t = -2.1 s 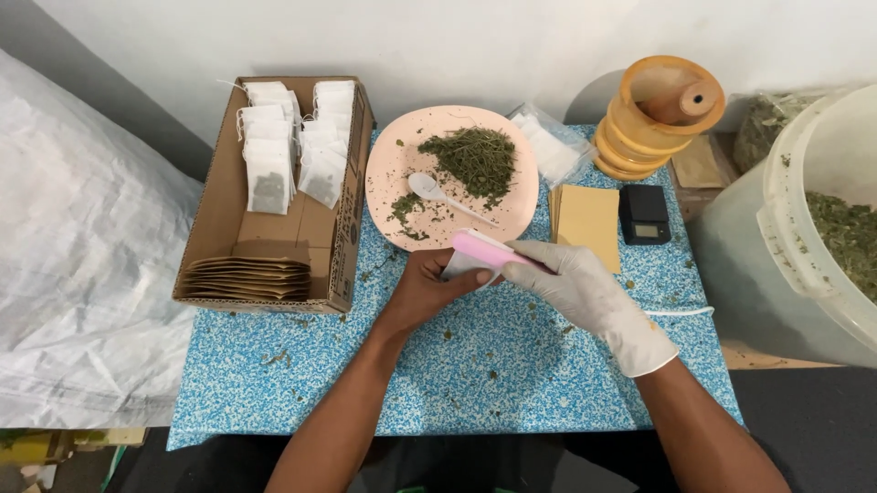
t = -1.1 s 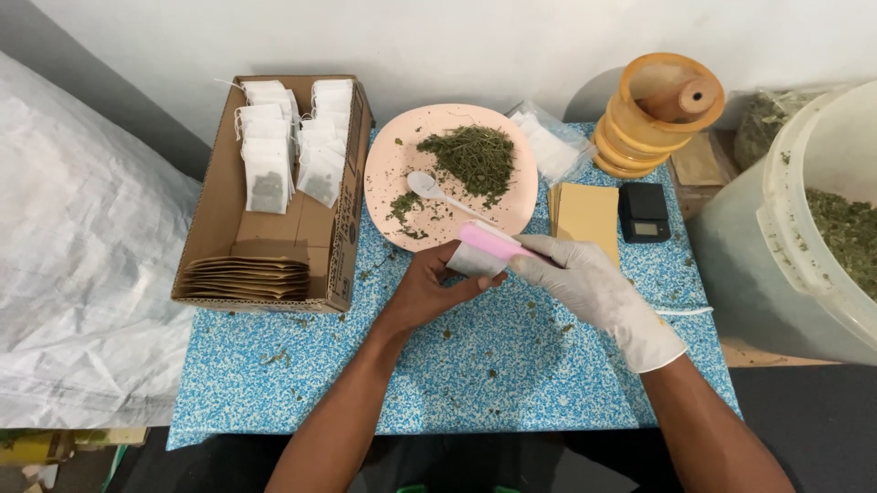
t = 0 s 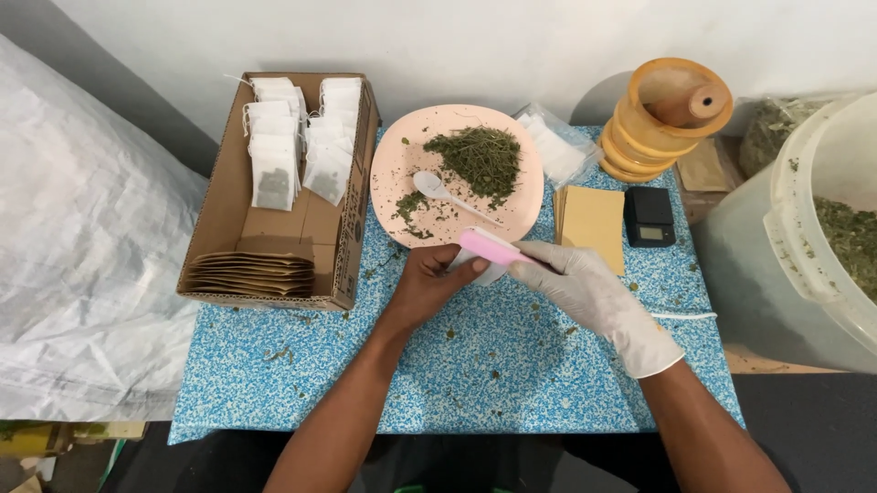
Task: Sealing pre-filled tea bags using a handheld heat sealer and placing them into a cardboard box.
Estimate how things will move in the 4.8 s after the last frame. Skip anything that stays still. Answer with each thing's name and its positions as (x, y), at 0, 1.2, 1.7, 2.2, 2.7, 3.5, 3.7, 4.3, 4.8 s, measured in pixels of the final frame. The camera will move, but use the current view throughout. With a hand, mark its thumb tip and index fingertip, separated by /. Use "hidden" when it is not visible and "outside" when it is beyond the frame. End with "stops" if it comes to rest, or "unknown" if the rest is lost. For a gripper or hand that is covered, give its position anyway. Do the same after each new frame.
pink handheld heat sealer: (502, 252) (507, 254) (503, 297) (494, 300) (496, 300) (501, 320) stops
white filled tea bag: (476, 266) (434, 228) (416, 217) (426, 219) (429, 222) (427, 222) (428, 223) (434, 224) (458, 261)
brown kraft paper pouch: (593, 226) (593, 226) (593, 226) (593, 226) (593, 226) (593, 226) (591, 227) (587, 228) (536, 254)
left hand: (492, 260)/(492, 271) (443, 228)/(446, 231) (418, 213)/(427, 218) (426, 217)/(434, 218) (430, 217)/(440, 224) (428, 221)/(438, 219) (430, 222)/(438, 220) (433, 233)/(439, 217) (461, 265)/(469, 252)
right hand: (508, 267)/(510, 246) (512, 280)/(515, 235) (493, 318)/(491, 276) (492, 322)/(494, 278) (493, 321)/(495, 276) (577, 279)/(581, 247) (586, 271)/(586, 253) (607, 257)/(605, 251) (549, 250)/(559, 229)

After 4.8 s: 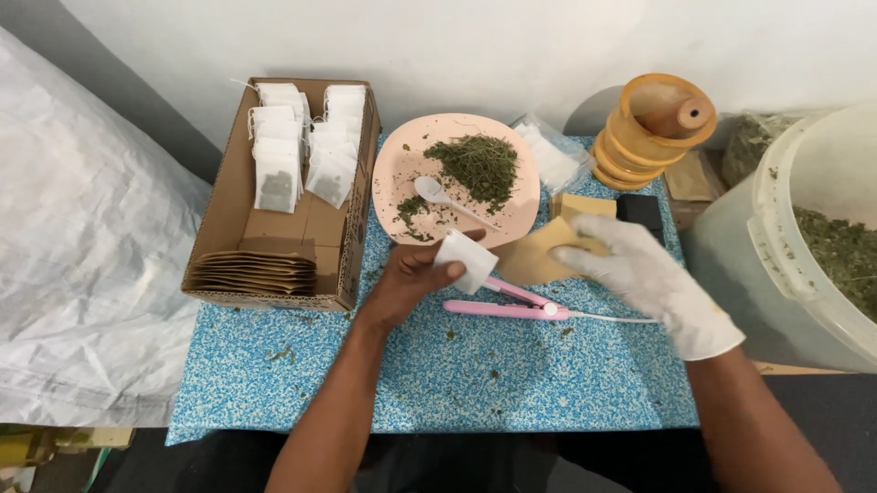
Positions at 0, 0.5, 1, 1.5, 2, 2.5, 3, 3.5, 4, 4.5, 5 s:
white filled tea bag: (465, 262) (463, 267) (450, 268) (440, 255) (482, 284) (495, 297) (496, 297) (487, 290) (518, 270) (557, 246) (528, 303)
brown kraft paper pouch: (543, 253) (501, 276) (493, 282) (526, 242) (521, 272) (507, 262) (498, 252) (493, 245) (487, 250) (491, 280) (488, 281)
left hand: (468, 265)/(475, 253) (456, 270)/(465, 264) (443, 263)/(459, 256) (441, 249)/(456, 239) (482, 295)/(491, 282) (500, 301)/(507, 290) (503, 301)/(511, 295) (498, 295)/(506, 285) (485, 277)/(491, 270) (480, 279)/(482, 295) (489, 280)/(469, 285)
right hand: (551, 253)/(559, 233) (533, 243)/(516, 225) (506, 266)/(495, 245) (558, 242)/(556, 223) (537, 260)/(525, 248) (529, 248)/(519, 220) (495, 282)/(476, 239) (503, 279)/(486, 245) (544, 265)/(524, 266) (546, 254)/(540, 252) (513, 273)/(513, 274)

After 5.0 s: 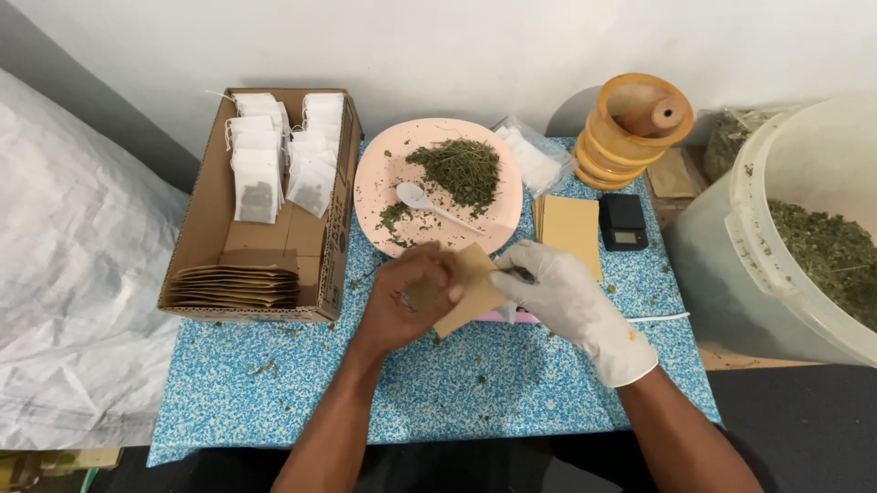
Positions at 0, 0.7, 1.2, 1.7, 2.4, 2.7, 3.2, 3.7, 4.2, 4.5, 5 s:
white filled tea bag: (510, 307) (492, 311) (513, 323) (504, 356) (503, 352) (505, 349) (511, 323) (519, 294) (527, 262) (519, 273) (500, 269)
brown kraft paper pouch: (463, 289) (460, 311) (461, 322) (463, 346) (475, 326) (476, 328) (481, 333) (486, 328) (461, 305) (466, 304) (470, 307)
left hand: (468, 286)/(449, 292) (465, 289)/(477, 279) (459, 296)/(459, 300) (483, 320)/(478, 320) (479, 354)/(507, 281) (485, 362)/(501, 278) (494, 370)/(505, 274) (491, 357)/(506, 277) (481, 335)/(461, 259) (493, 335)/(460, 261) (503, 346)/(460, 259)
right hand: (493, 277)/(494, 279) (482, 295)/(494, 304) (484, 290)/(506, 317) (487, 309)/(487, 314) (487, 311)/(488, 319) (475, 324)/(473, 325) (475, 328)/(471, 319) (457, 279)/(433, 292) (519, 272)/(523, 253) (535, 268)/(525, 248) (504, 274)/(498, 258)

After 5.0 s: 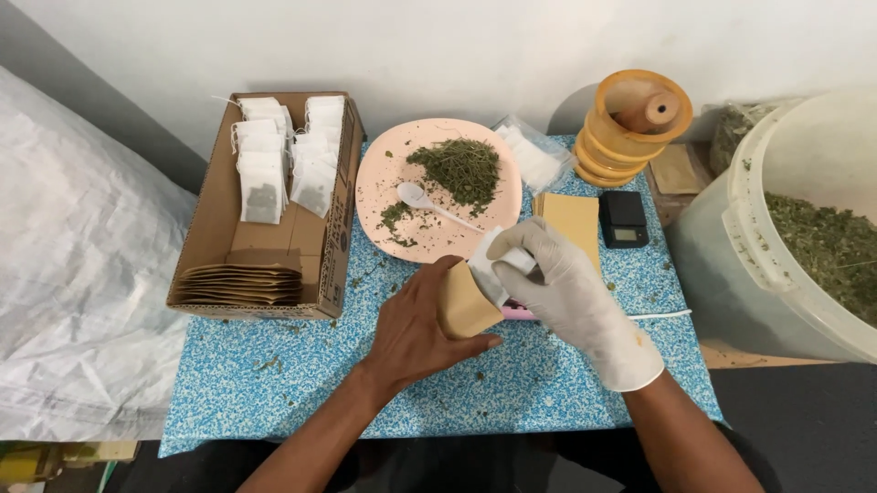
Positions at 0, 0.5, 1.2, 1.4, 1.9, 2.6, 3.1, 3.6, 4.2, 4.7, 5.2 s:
white filled tea bag: (496, 266) (477, 264) (467, 265) (466, 267) (461, 276) (452, 286) (442, 328) hidden hidden hidden hidden
brown kraft paper pouch: (467, 303) (455, 290) (450, 286) (448, 284) (440, 286) (438, 290) (418, 334) (422, 333) (427, 336) (433, 333) (431, 323)
left hand: (499, 341)/(458, 256) (487, 324)/(439, 250) (480, 308)/(434, 251) (472, 298)/(433, 256) (467, 295)/(434, 262) (457, 292)/(442, 269) (447, 358)/(467, 314) (442, 361)/(467, 320) (447, 359)/(471, 310) (448, 348)/(466, 317) (406, 338)/(454, 296)
right hand: (500, 270)/(494, 255) (487, 269)/(468, 255) (469, 276)/(463, 263) (479, 272)/(474, 261) (463, 288)/(459, 277) (450, 297)/(456, 291) (448, 329)/(440, 330) (438, 356)/(440, 354) (468, 336)/(480, 353) (466, 340)/(486, 340) (467, 341)/(486, 334)

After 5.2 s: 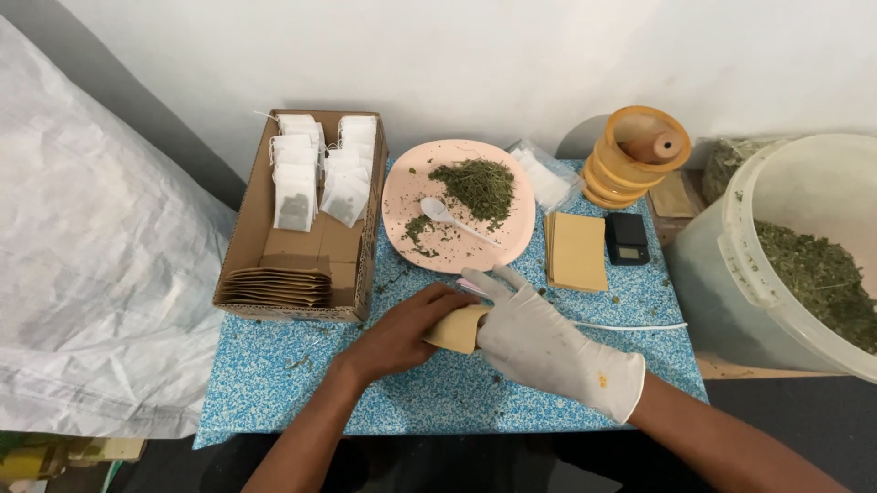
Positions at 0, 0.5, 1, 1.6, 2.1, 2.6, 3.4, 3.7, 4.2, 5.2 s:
brown kraft paper pouch: (456, 329) (460, 332) (459, 322) (445, 308) (450, 313) (457, 299) (462, 317) (460, 323) (458, 334) (447, 293)
left hand: (434, 341)/(480, 304) (443, 342)/(481, 303) (428, 337)/(475, 287) (462, 325)/(478, 272) (454, 313)/(492, 305) (457, 294)/(465, 285) (463, 303)/(468, 298) (444, 302)/(443, 314) (451, 291)/(460, 287) (447, 285)/(453, 283)
right hand: (489, 345)/(505, 340) (489, 350)/(502, 337) (499, 328)/(494, 316) (478, 320)/(462, 302) (459, 316)/(461, 304) (455, 305)/(468, 287) (458, 304)/(458, 308) (460, 306)/(458, 311) (465, 302)/(461, 310) (507, 301)/(512, 274)

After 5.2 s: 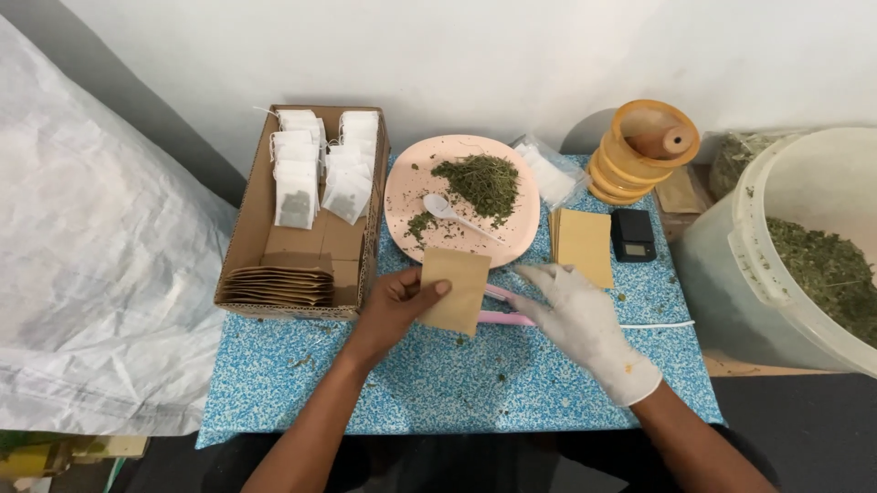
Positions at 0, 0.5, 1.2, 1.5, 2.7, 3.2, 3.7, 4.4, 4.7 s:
pink handheld heat sealer: (506, 308) (506, 309) (536, 286) (505, 287) (492, 283) (486, 283) (485, 289) stops
brown kraft paper pouch: (452, 290) (453, 285) (452, 286) (473, 305) (471, 309) (472, 310) (470, 317) (467, 323) (467, 326)
left hand: (453, 283)/(458, 280) (451, 274)/(456, 280) (452, 278)/(452, 285) (474, 294)/(469, 305) (471, 295)/(464, 308) (462, 292)/(457, 269) (462, 296)/(458, 267) (466, 299)/(465, 273) (467, 298)/(468, 276)
right hand: (513, 298)/(518, 271) (507, 334)/(508, 288) (532, 317)/(534, 261) (503, 308)/(507, 265) (493, 300)/(496, 268) (488, 302)/(490, 275) (489, 307)/(488, 277) (484, 309)/(483, 283) (486, 310)/(485, 285)

